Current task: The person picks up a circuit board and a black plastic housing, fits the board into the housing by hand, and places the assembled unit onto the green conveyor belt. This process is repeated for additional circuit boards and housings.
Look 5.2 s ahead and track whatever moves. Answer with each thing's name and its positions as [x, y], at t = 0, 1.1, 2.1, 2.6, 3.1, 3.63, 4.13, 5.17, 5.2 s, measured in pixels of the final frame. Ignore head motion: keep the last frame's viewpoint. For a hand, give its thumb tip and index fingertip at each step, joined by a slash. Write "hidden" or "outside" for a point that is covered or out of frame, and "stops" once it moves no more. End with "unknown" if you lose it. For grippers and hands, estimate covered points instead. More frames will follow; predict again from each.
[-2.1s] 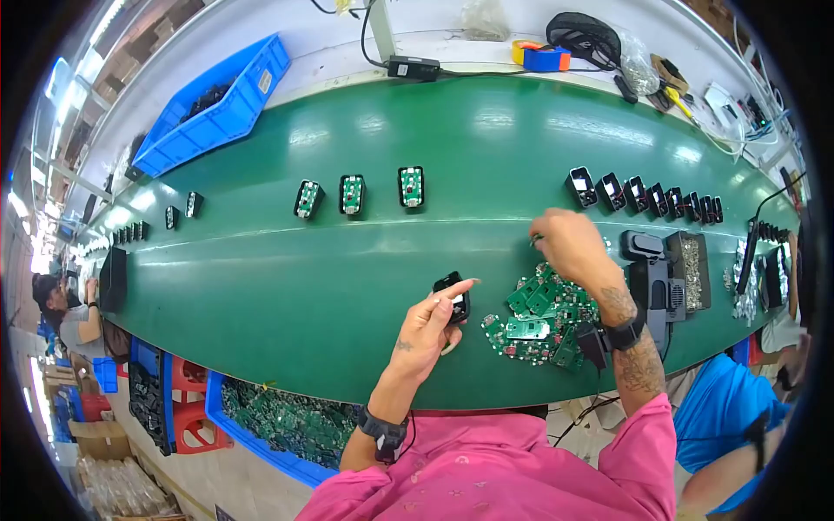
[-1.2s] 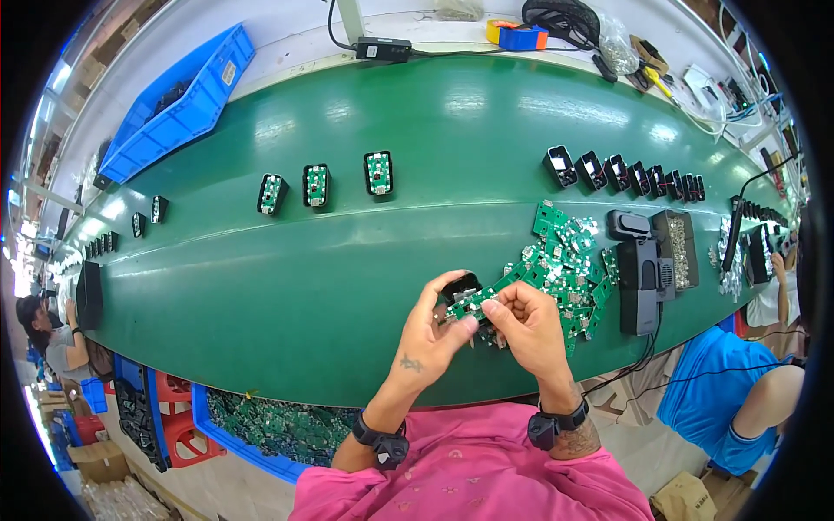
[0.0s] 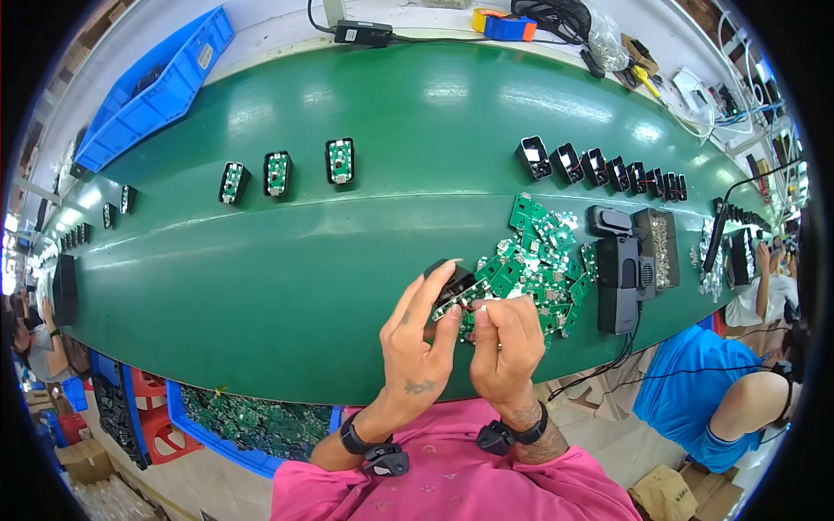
black plastic housing: [450, 280] [436, 282] [477, 302] [476, 287] [479, 291] [473, 289] [472, 293] [405, 168] [397, 158]
green circuit board: [459, 302] [446, 302] [474, 327] [489, 305] [469, 326] [477, 303] [472, 301] [404, 168] [395, 157]
left hand: [454, 309]/[447, 265] [454, 316]/[439, 264] [456, 321]/[472, 272] [456, 305]/[466, 256] [461, 314]/[472, 262] [452, 313]/[460, 266] [453, 297]/[449, 264] [388, 164]/[390, 150] [380, 152]/[381, 139]
right hand: [477, 314]/[482, 308] [471, 309]/[479, 306] [471, 317]/[482, 329] [489, 297]/[495, 306] [475, 320]/[481, 337] [478, 293]/[488, 311] [473, 305]/[476, 257] [522, 274]/[531, 244] [530, 270]/[539, 244]

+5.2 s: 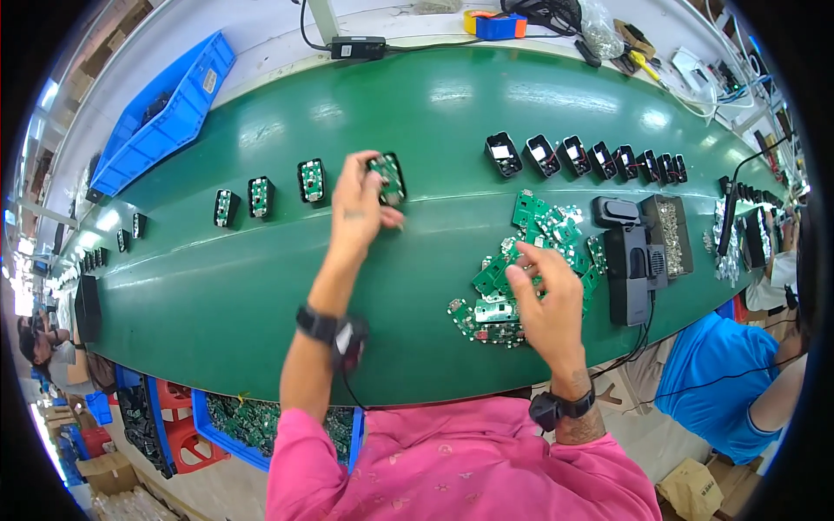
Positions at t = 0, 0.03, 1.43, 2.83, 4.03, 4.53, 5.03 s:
black plastic housing: [386, 178] [379, 169] [371, 163] stops
green circuit board: [384, 178] [377, 168] [371, 162] stops
black plastic housing: [503, 154] [503, 154] [470, 254] [490, 300] [500, 304] [478, 301] [491, 294]
green circuit board: hidden hidden [470, 288] [474, 301] [503, 311] stops
left hand: [374, 175]/[376, 161] [366, 164]/[368, 151] [468, 288]/[489, 251] [486, 309]/[478, 260] [492, 325]/[478, 277] [479, 326]/[470, 281] [481, 327]/[482, 269]
right hand: [512, 274]/[519, 242] [520, 269]/[528, 241] [494, 283]/[489, 287] [481, 302]/[473, 285] [507, 315]/[508, 310] [505, 324]/[509, 320] [509, 324]/[514, 322]

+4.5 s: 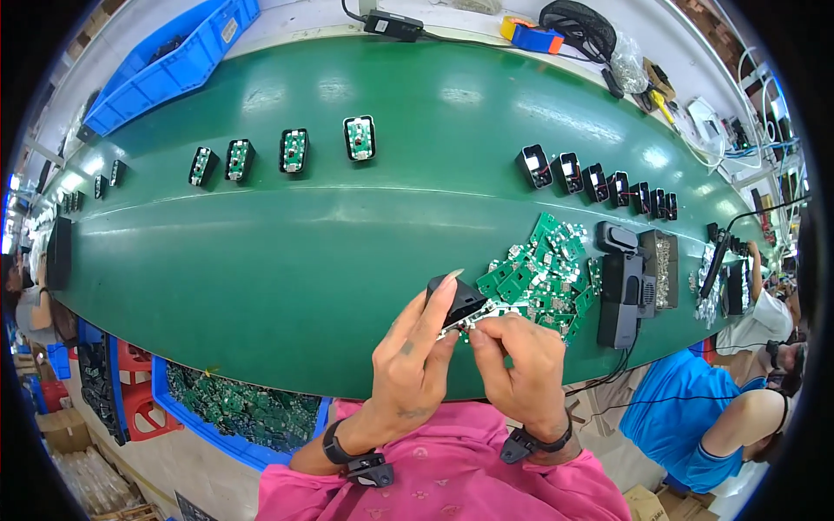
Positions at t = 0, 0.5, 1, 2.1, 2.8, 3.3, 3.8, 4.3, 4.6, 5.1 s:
black plastic housing: [457, 300] [466, 296] [470, 303] [468, 317] [495, 295] [476, 285] [474, 284] [461, 206] [413, 149] [404, 145]
green circuit board: [472, 319] [477, 318] [482, 323] [480, 322] [497, 323] [476, 315] [473, 294] [459, 206] [411, 147] [403, 144]
black plastic housing: [534, 165] [534, 165] [534, 165] [534, 165] [534, 165] [534, 165] [534, 165] [534, 165] [534, 165] [514, 164]
left hand: [449, 330]/[446, 279] [450, 332]/[461, 268] [455, 337]/[480, 281] [467, 346]/[466, 290] [472, 316]/[498, 269] [448, 308]/[472, 262] [463, 298]/[468, 261] [448, 200]/[455, 180] [409, 144]/[399, 121] [521, 186]/[507, 132]
right hand: [478, 332]/[483, 329] [482, 333]/[487, 332] [490, 338]/[494, 337] [492, 322]/[494, 336] [507, 317]/[512, 331] [486, 307]/[493, 331] [477, 291]/[490, 256] [471, 233]/[478, 204] [566, 212]/[573, 207] [546, 259]/[564, 232]

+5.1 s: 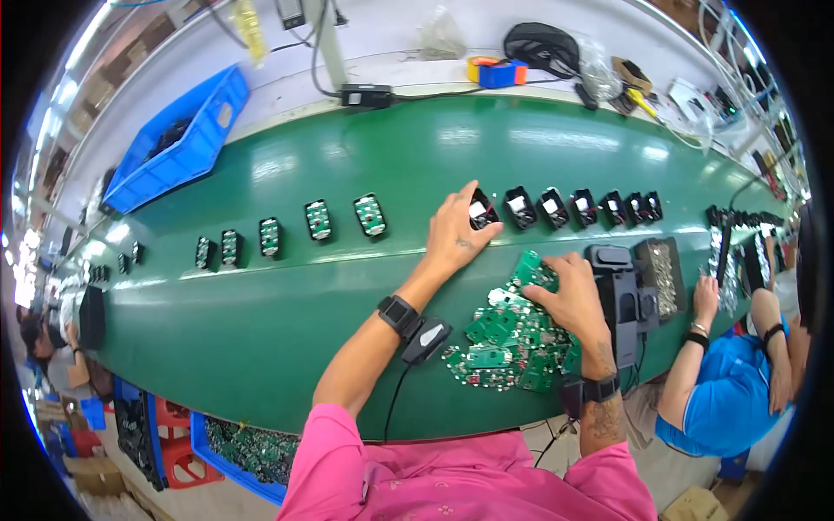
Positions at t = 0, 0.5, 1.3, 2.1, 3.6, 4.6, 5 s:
black plastic housing: [480, 210] [452, 320] [480, 326] [495, 330] [475, 321] [482, 318] [490, 321]
green circuit board: hidden [521, 300] [490, 338] [493, 343] [485, 325] [484, 328] [491, 330]
left hand: [495, 227]/[473, 177] [473, 336]/[479, 335] [495, 350]/[489, 301] [499, 352]/[498, 310] [478, 345]/[474, 297] [473, 334]/[476, 293] [484, 337]/[479, 304]
right hand: [531, 294]/[548, 262] [544, 299]/[529, 295] [517, 343]/[507, 333] [496, 338]/[497, 329] [497, 325]/[501, 322] [492, 324]/[501, 332] [491, 337]/[496, 294]

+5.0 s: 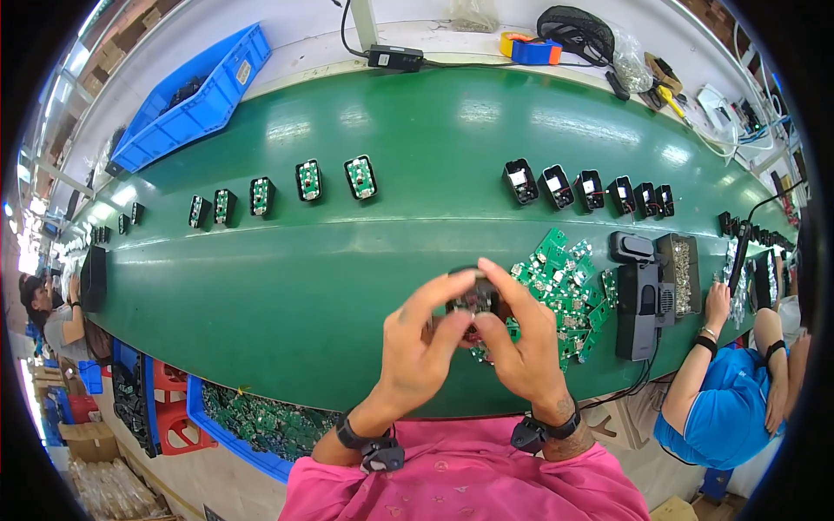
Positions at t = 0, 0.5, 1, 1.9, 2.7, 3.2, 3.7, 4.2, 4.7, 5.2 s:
black plastic housing: [472, 297] [441, 179] [425, 167] stops
green circuit board: [472, 307] [440, 179] [425, 166] stops
black plastic housing: [520, 181] [520, 181] [522, 181] [539, 326] [537, 335] [537, 307] [545, 311] [542, 303] [547, 311] [521, 301]
green circuit board: hidden hidden hidden [544, 287] [542, 301] [532, 325] [529, 328] [540, 329] [527, 323] [516, 318]
left hand: [465, 316]/[462, 277] [429, 174]/[432, 160] [527, 213]/[508, 156] [537, 329]/[543, 318] [536, 335]/[542, 327] [526, 341]/[530, 285] [531, 330]/[535, 288] [520, 333]/[529, 293] [520, 341]/[560, 307] [509, 328]/[504, 277]
right hand: [474, 316]/[484, 267] [523, 260]/[531, 228] [558, 255]/[573, 239] [562, 290]/[566, 283] [558, 309]/[564, 302] [557, 337]/[557, 334] [532, 334]/[534, 319] [541, 341]/[547, 337] [541, 344]/[542, 341] [523, 311]/[528, 312]

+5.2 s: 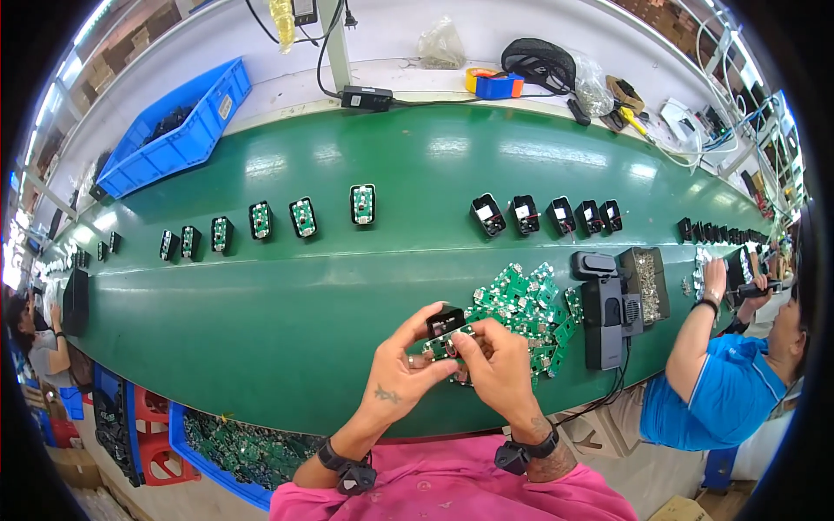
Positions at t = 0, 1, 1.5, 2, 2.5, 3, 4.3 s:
black plastic housing: [446, 324] [466, 323] [459, 322] [463, 290] [409, 200] stops
green circuit board: [450, 343] [467, 346] [458, 332] [458, 297] [429, 244] [404, 200] [404, 200]
black plastic housing: [487, 214] [487, 214] [487, 214] [487, 214] [487, 214] [457, 247] [479, 325]
green circuit board: hidden hidden hidden hidden hidden [547, 264] [486, 328]
left hand: [444, 353]/[436, 304] [445, 342]/[461, 301] [450, 324]/[451, 298] [450, 286]/[458, 266] [443, 195]/[414, 156] [473, 269]/[467, 233] [480, 347]/[480, 304]
right hand: [459, 336]/[467, 338] [472, 337]/[477, 347] [467, 324]/[473, 310] [468, 294]/[470, 258] [538, 278]/[548, 266] [554, 252]/[556, 245] [485, 350]/[493, 318]

